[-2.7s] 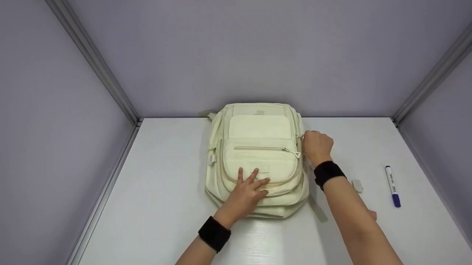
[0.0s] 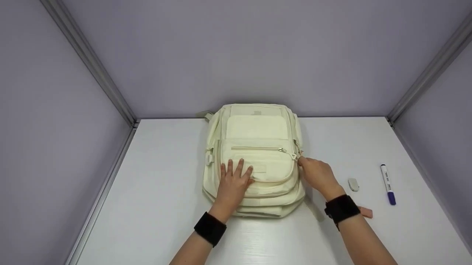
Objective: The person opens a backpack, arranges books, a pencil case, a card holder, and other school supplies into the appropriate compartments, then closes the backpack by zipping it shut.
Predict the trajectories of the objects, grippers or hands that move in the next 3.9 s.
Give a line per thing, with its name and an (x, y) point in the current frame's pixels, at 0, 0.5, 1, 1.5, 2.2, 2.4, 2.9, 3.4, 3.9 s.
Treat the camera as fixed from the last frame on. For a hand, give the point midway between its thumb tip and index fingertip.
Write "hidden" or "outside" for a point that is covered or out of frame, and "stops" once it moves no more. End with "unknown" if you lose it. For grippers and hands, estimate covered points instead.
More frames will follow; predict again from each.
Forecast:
left hand: (254, 172) (253, 172) (253, 172) (253, 172) (254, 173) (254, 173) (263, 181) (267, 185) (268, 188)
right hand: (300, 165) (301, 179) (295, 190) (289, 193) (271, 195) (267, 194) (271, 194) (268, 194) (271, 178)

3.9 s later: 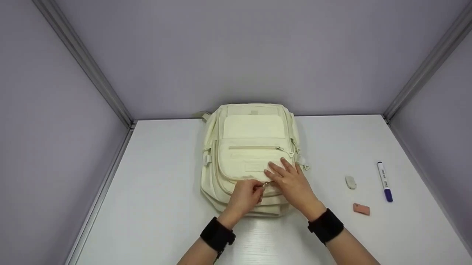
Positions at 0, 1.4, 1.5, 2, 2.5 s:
left hand: (265, 187) (216, 169) (216, 167) (214, 153) (215, 143)

